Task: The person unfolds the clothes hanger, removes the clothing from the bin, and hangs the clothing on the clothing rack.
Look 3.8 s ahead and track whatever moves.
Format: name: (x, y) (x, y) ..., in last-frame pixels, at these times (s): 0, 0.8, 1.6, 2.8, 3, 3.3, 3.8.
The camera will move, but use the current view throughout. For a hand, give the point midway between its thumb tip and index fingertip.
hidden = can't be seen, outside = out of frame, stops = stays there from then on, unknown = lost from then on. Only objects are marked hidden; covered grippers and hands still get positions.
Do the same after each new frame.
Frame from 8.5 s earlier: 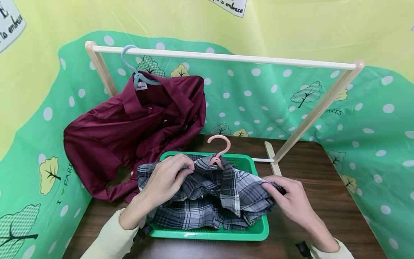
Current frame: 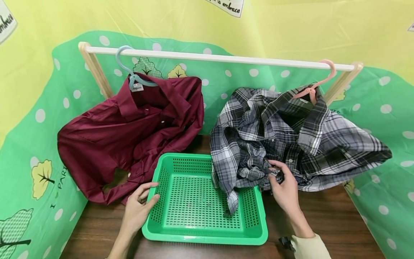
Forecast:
right hand: (277, 169) (272, 163) (256, 185) (279, 164) (272, 165) (269, 167) unknown

